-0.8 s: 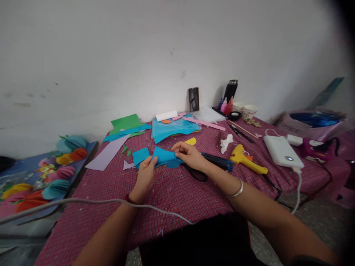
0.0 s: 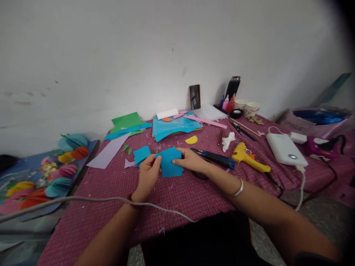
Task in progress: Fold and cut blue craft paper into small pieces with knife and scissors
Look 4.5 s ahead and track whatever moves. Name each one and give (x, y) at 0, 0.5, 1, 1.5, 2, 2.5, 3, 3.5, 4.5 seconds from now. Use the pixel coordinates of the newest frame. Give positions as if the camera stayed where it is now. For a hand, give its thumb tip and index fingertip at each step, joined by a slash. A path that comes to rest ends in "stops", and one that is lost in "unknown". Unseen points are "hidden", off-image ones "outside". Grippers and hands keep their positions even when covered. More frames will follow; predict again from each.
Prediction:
folded blue paper square: (142, 154) (142, 154) (142, 154) (142, 154) (142, 154) (142, 154) (142, 154) (144, 154) (150, 156)
left hand: (162, 157)/(162, 163) (171, 165)/(172, 159) (172, 161)/(173, 161) (167, 156)/(165, 157) (153, 152)/(160, 150) (160, 154)/(169, 156) (167, 157)/(170, 156) (152, 160)/(149, 145) (150, 155)/(148, 153)
right hand: (171, 163)/(171, 158) (168, 167)/(169, 161) (166, 169)/(167, 161) (162, 168)/(161, 162) (166, 166)/(165, 160) (165, 168)/(166, 167) (164, 165)/(163, 166) (168, 161)/(168, 161) (168, 163)/(168, 162)

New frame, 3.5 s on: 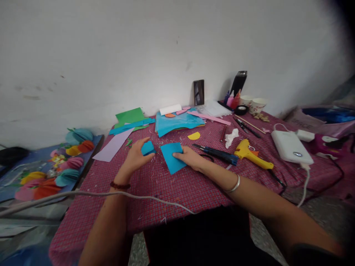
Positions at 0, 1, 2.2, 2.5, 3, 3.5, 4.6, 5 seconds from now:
folded blue paper square: (148, 148) (153, 150) (168, 176) stops
left hand: (155, 154)/(152, 139) (153, 149)/(151, 147) (167, 154)/(167, 148) (164, 155)/(162, 155) (164, 150)/(163, 149) (162, 150)/(163, 148) (169, 160)/(167, 146) (169, 160)/(167, 146)
right hand: (171, 155)/(170, 155) (171, 157)/(170, 156) (175, 152)/(171, 149) (177, 153)/(174, 153) (180, 153)/(171, 156) stops

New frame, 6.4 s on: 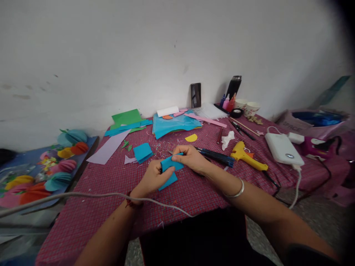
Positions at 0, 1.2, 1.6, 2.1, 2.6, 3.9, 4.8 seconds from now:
blue paper sheets: (171, 163) (166, 154) (154, 156) (142, 146) (161, 153) (165, 157) (165, 158)
folded blue paper square: (169, 180) (169, 180) (169, 180) (165, 163) (175, 141) hidden hidden
left hand: (173, 167)/(164, 175) (165, 154)/(162, 159) (154, 157)/(155, 157) (143, 145)/(140, 146) (164, 155)/(161, 152) (161, 160)/(165, 155) (169, 160)/(160, 140)
right hand: (170, 159)/(175, 161) (173, 152)/(177, 156) (170, 164)/(168, 163) (168, 166)/(169, 163) (176, 147)/(181, 143) (171, 160)/(171, 160) (170, 160)/(171, 162)

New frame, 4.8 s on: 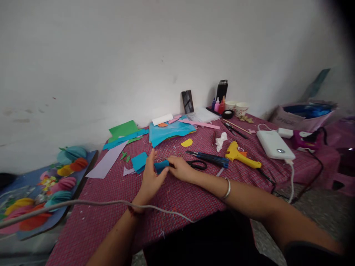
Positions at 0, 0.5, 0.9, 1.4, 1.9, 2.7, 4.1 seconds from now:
blue paper sheets: (161, 166) (163, 166) (163, 166) (175, 155) (170, 163) (166, 174) (172, 163)
folded blue paper square: (139, 161) (139, 161) (139, 161) (139, 161) (139, 163) (154, 169) hidden
left hand: (165, 168)/(154, 149) (164, 174)/(162, 156) (167, 170)/(164, 171) (158, 167)/(157, 165) (138, 169)/(136, 166) (162, 168)/(160, 168) (138, 157)/(136, 156)
right hand: (167, 168)/(168, 170) (169, 167)/(164, 165) (167, 168)/(167, 168) (171, 149)/(167, 154) (168, 165)/(167, 162) (165, 161)/(165, 170) (166, 159)/(163, 161)

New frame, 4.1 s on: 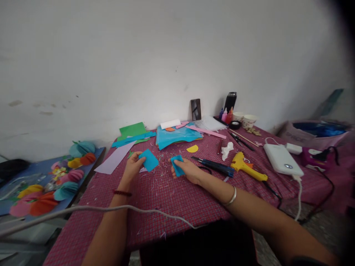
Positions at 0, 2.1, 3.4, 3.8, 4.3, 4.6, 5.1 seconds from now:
blue paper sheets: (178, 166) (179, 167) (166, 170) (165, 169) (162, 166) stops
left hand: (146, 157)/(144, 156) (180, 175)/(186, 164) (166, 160)/(173, 155) (170, 163)/(173, 156) (173, 162)/(174, 170) (175, 164)/(174, 168) (175, 166)/(175, 168)
right hand: (173, 161)/(170, 163) (169, 163)/(168, 157) (168, 175)/(170, 179) (169, 170)/(173, 181) (165, 175)/(173, 179) (167, 175)/(174, 184) (168, 179)/(166, 179)

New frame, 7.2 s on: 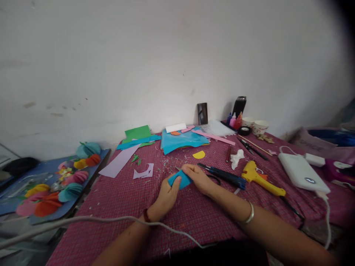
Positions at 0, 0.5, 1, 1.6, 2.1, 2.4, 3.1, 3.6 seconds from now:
blue paper sheets: (180, 180) (184, 188) (184, 183) (176, 178) (179, 179) (175, 180) (182, 176) hidden
left hand: (181, 178)/(181, 185) (179, 177)/(175, 189) (184, 182)/(180, 190) (173, 176)/(174, 178) (178, 179)/(181, 178) (168, 169)/(165, 180) (185, 183)/(184, 165) (189, 187)/(187, 168)
right hand: (182, 168)/(187, 176) (182, 170)/(189, 178) (180, 173)/(187, 179) (178, 180)/(180, 183) (178, 178)/(180, 181) (178, 178)/(184, 183) (175, 182)/(180, 185) (178, 175)/(182, 179)

